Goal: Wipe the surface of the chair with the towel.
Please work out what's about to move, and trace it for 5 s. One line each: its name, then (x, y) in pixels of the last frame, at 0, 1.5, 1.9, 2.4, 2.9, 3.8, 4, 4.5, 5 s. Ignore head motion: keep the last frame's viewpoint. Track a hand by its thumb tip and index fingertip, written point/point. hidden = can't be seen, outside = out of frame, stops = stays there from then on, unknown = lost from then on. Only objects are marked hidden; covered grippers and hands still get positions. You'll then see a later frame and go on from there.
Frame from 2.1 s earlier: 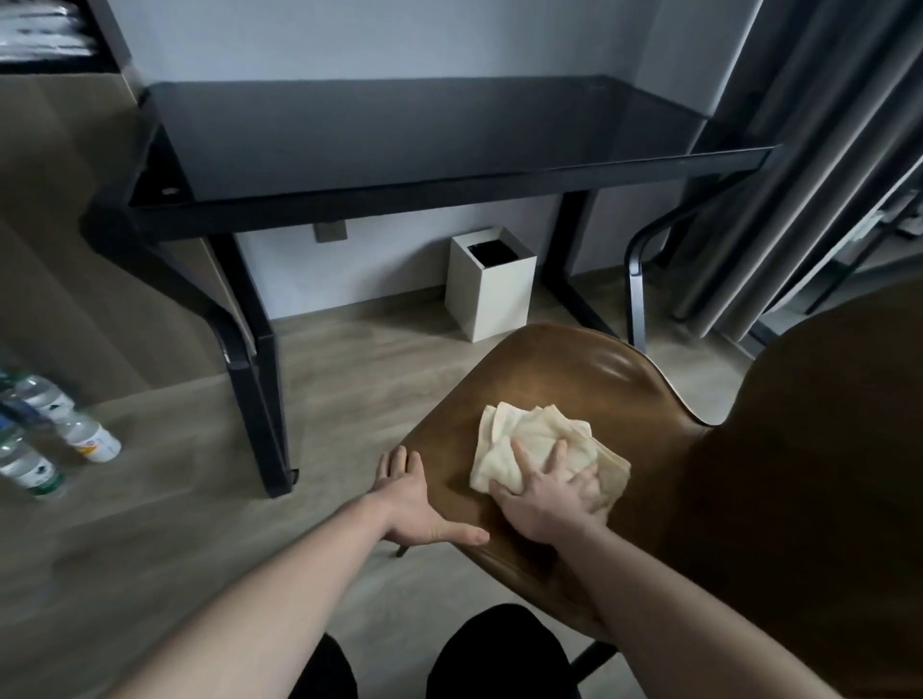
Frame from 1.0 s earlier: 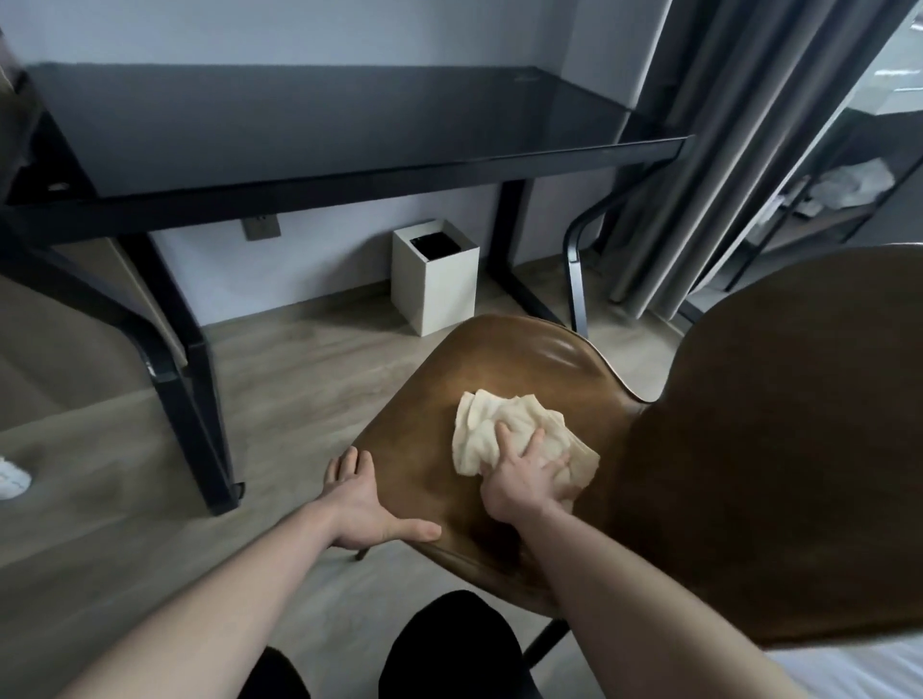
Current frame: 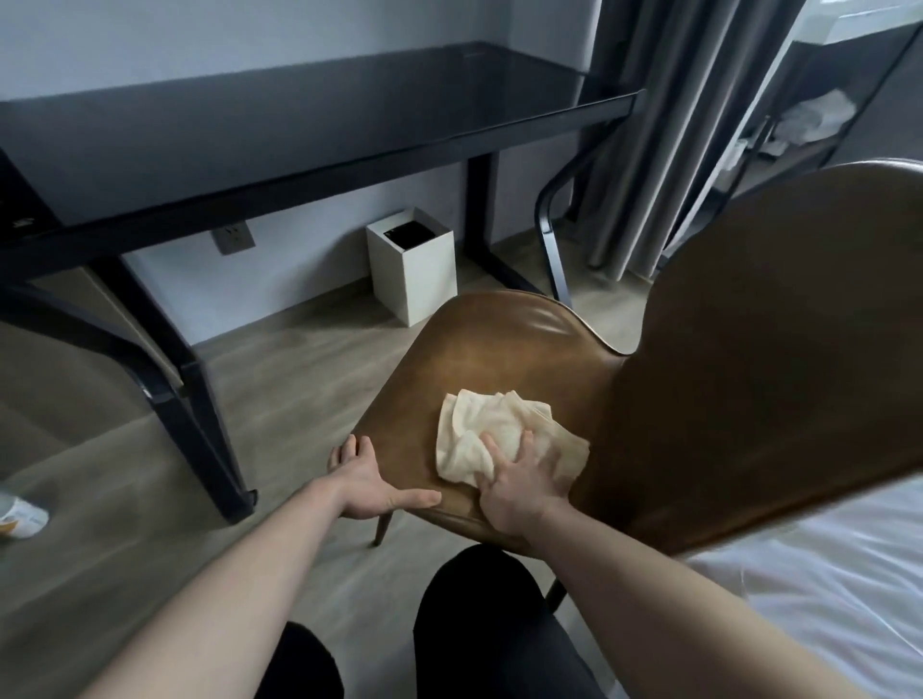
cream towel: (505, 437) (494, 424) (464, 367) (464, 389) (536, 402) (478, 438) (472, 431) (430, 356) (450, 388)
brown leather chair: (613, 425) (609, 412) (587, 394) (595, 405) (604, 409) (597, 411) (596, 408) (575, 386) (585, 372)
left hand: (447, 490)/(356, 433) (445, 486)/(355, 429) (441, 482)/(359, 421) (445, 483)/(357, 426) (446, 488)/(355, 429) (450, 482)/(357, 424) (447, 479)/(357, 421) (421, 433)/(365, 377) (421, 421)/(356, 377)
right hand: (480, 469)/(485, 431) (474, 458)/(475, 427) (426, 394)/(436, 361) (451, 429)/(438, 393) (516, 446)/(518, 392) (466, 469)/(468, 445) (452, 456)/(460, 445) (399, 385)/(397, 360) (438, 393)/(434, 392)

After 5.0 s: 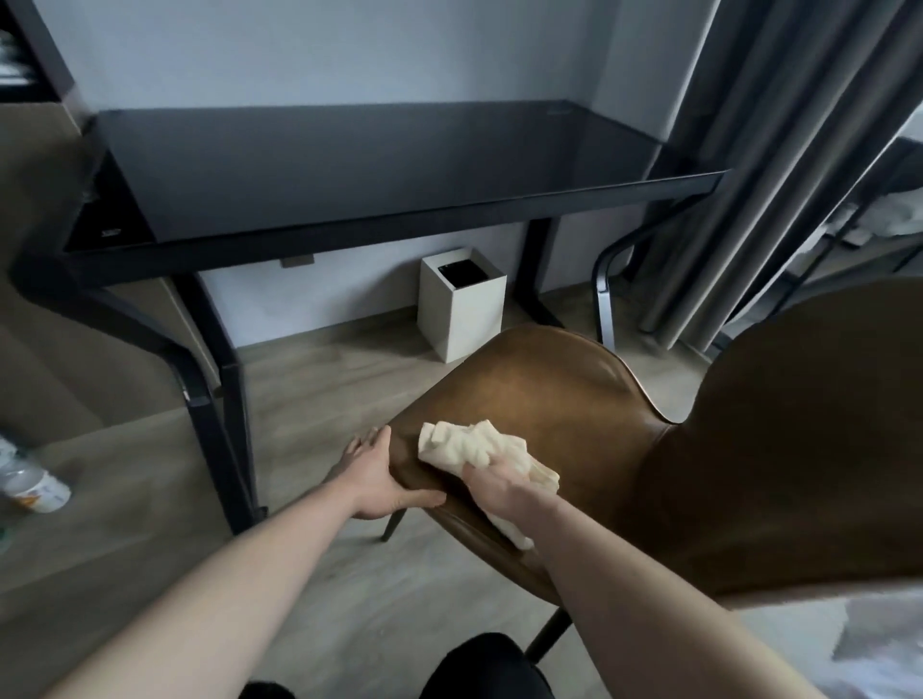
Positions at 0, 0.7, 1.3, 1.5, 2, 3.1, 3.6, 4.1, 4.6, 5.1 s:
cream towel: (487, 458) (698, 418) outside outside hidden (850, 314) (871, 330) (808, 265) (842, 274) (825, 259)
brown leather chair: (642, 473) (799, 636) (744, 606) (736, 616) (684, 565) (565, 465) (567, 488) (570, 454) (562, 468) (575, 456)
left hand: (454, 494)/(391, 425) (575, 630)/(580, 539) (848, 537)/(831, 513) (894, 596)/(870, 476) (802, 493)/(794, 424) (536, 405)/(549, 390) (649, 440)/(623, 377) (644, 390)/(643, 351) (649, 394)/(634, 357) (653, 389)/(641, 356)
right hand: (475, 463)/(470, 457) (813, 384)/(730, 348) unknown

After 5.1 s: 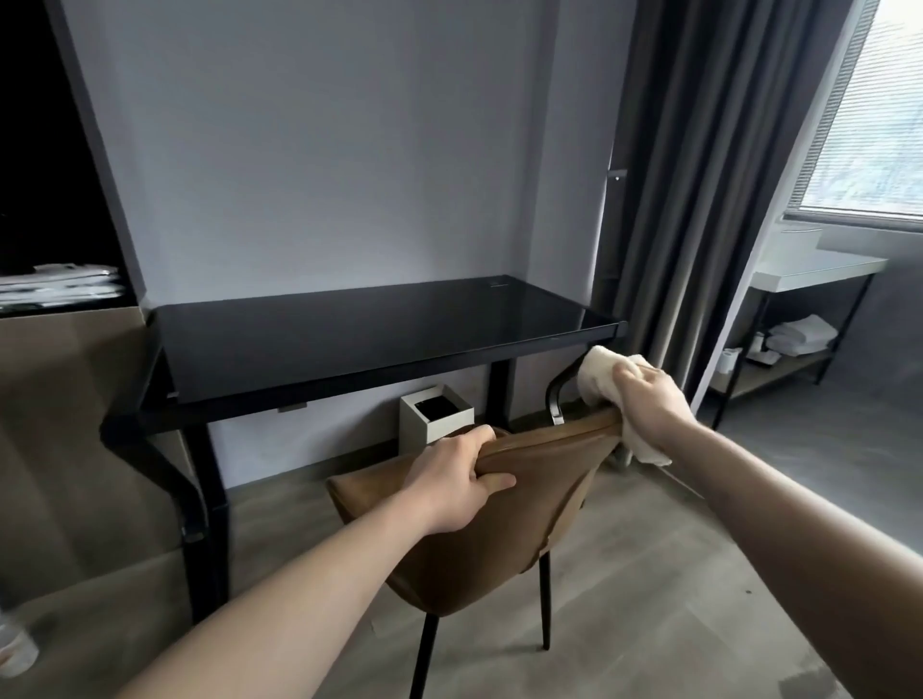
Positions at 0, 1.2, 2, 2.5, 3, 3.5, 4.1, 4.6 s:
cream towel: (613, 389) (586, 407) (598, 406) (617, 387) (620, 391) (593, 414) (634, 386) (591, 429)
brown leather chair: (483, 526) (482, 522) (485, 525) (492, 511) (487, 518) (482, 528) (498, 511) (483, 525)
left hand: (515, 471)/(509, 452) (467, 425)/(472, 481) (474, 423)/(482, 472) (472, 423)/(475, 478) (479, 419)/(475, 466) (483, 423)/(486, 468) (477, 423)/(474, 471) (478, 428)/(473, 472)
right hand: (620, 367)/(609, 377) (570, 401)/(556, 408) (558, 415)/(558, 402) (628, 378)/(609, 381) (616, 394)/(627, 365) (571, 402)/(620, 380) (644, 376)/(666, 365) (577, 423)/(642, 427)

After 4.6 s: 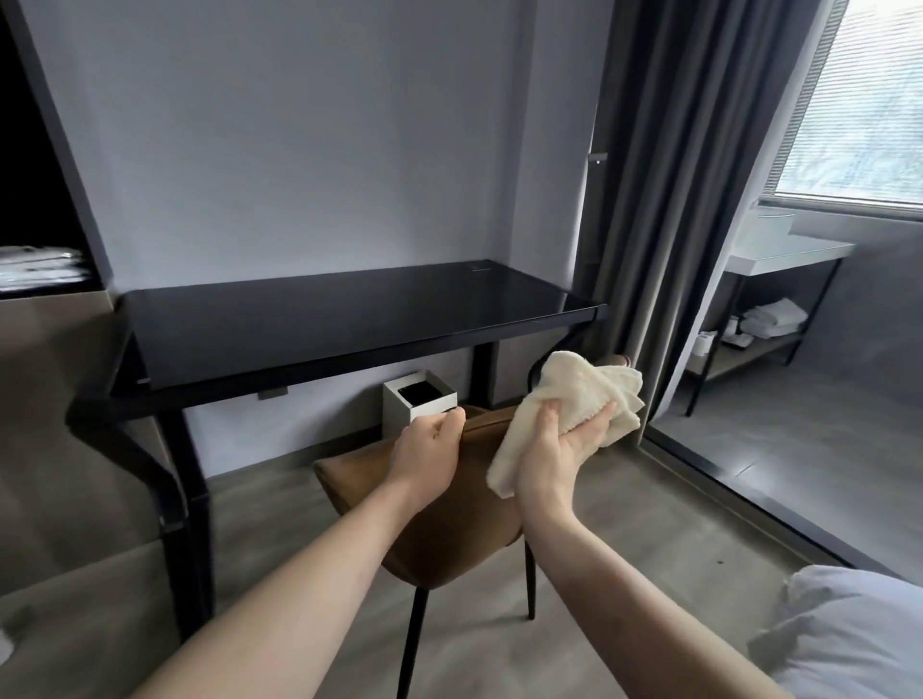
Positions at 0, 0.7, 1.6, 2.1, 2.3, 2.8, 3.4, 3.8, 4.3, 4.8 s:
cream towel: (570, 405) (615, 403) (632, 397) (600, 412) (605, 410) (629, 392) (515, 467) (597, 436) (550, 473) (553, 474)
brown leather chair: (464, 502) (473, 489) (474, 479) (469, 493) (472, 497) (476, 478) (464, 497) (482, 482) (475, 488) (483, 487)
right hand: (556, 399)/(619, 402) (619, 399)/(594, 408) (628, 383)/(625, 393) (574, 408)/(624, 388) (578, 397)/(627, 379) (636, 379)/(614, 383) (541, 436)/(570, 450) (617, 401)/(587, 408) (573, 436)/(567, 447) (587, 435)/(563, 444)

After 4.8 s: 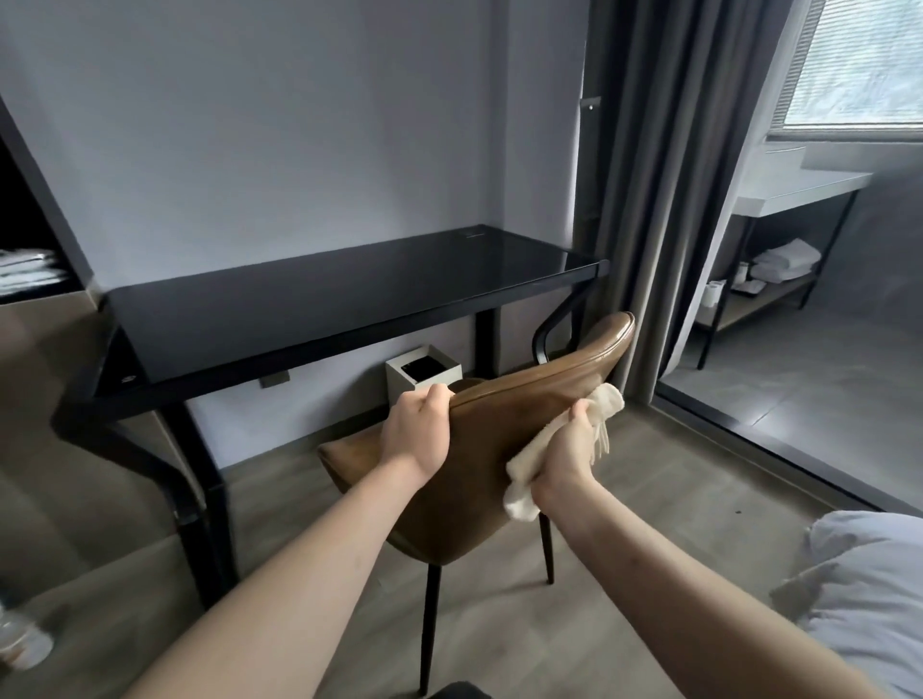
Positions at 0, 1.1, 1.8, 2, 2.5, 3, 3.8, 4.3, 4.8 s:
cream towel: (557, 441) (509, 466) (582, 442) (561, 454) (548, 459) (576, 439) (558, 446) (574, 438) (509, 494)
brown leather chair: (482, 461) (456, 465) (472, 450) (471, 456) (481, 460) (510, 435) (496, 454) (497, 445) (487, 454)
left hand: (440, 385)/(445, 425) (438, 386)/(438, 421) (442, 386)/(438, 431) (442, 384)/(432, 420) (440, 388)/(437, 427) (540, 352)/(534, 391) (561, 358)/(523, 397) (555, 359)/(515, 400) (557, 362)/(501, 407)
right hand: (590, 398)/(565, 409) (537, 426)/(529, 445) (598, 404)/(584, 408) (575, 411)/(562, 417) (548, 442)/(572, 444) (592, 414)/(584, 419) (564, 436)/(556, 436) (592, 418)/(589, 416) (532, 461)/(546, 467)

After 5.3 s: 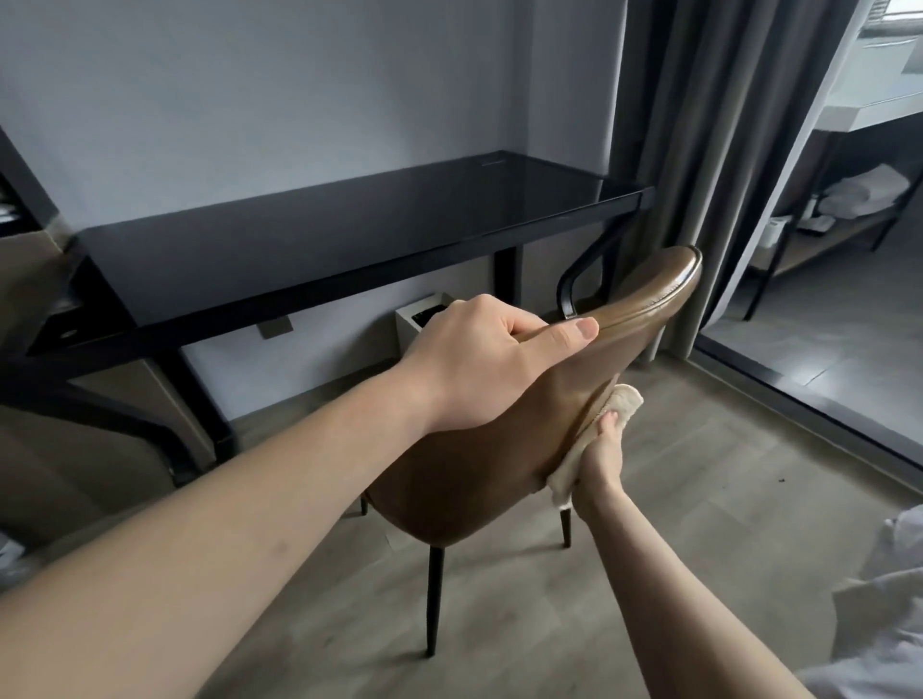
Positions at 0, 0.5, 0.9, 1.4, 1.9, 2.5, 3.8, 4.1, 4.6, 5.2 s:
cream towel: (591, 437) (474, 496) (549, 472) (548, 475) (535, 484) (533, 496) (478, 529) (483, 523) (553, 479) (497, 516)
brown leather chair: (498, 440) (484, 449) (483, 449) (478, 445) (482, 450) (491, 447) (466, 452) (470, 455) (481, 440) (469, 456)
left hand: (586, 318)/(499, 373) (589, 318)/(496, 375) (584, 319)/(497, 375) (581, 324)/(498, 385) (582, 322)/(496, 378) (582, 326)/(486, 369) (556, 329)/(471, 393) (552, 330)/(466, 388) (550, 333)/(460, 373) (547, 330)/(461, 385)
right hand: (613, 412)/(600, 417) (515, 464)/(511, 478) (585, 443)/(573, 435) (581, 442)/(570, 448) (580, 445)/(558, 438) (573, 460)/(544, 471) (516, 490)/(488, 493) (545, 483)/(489, 481) (582, 437)/(552, 438) (546, 472)/(505, 474)

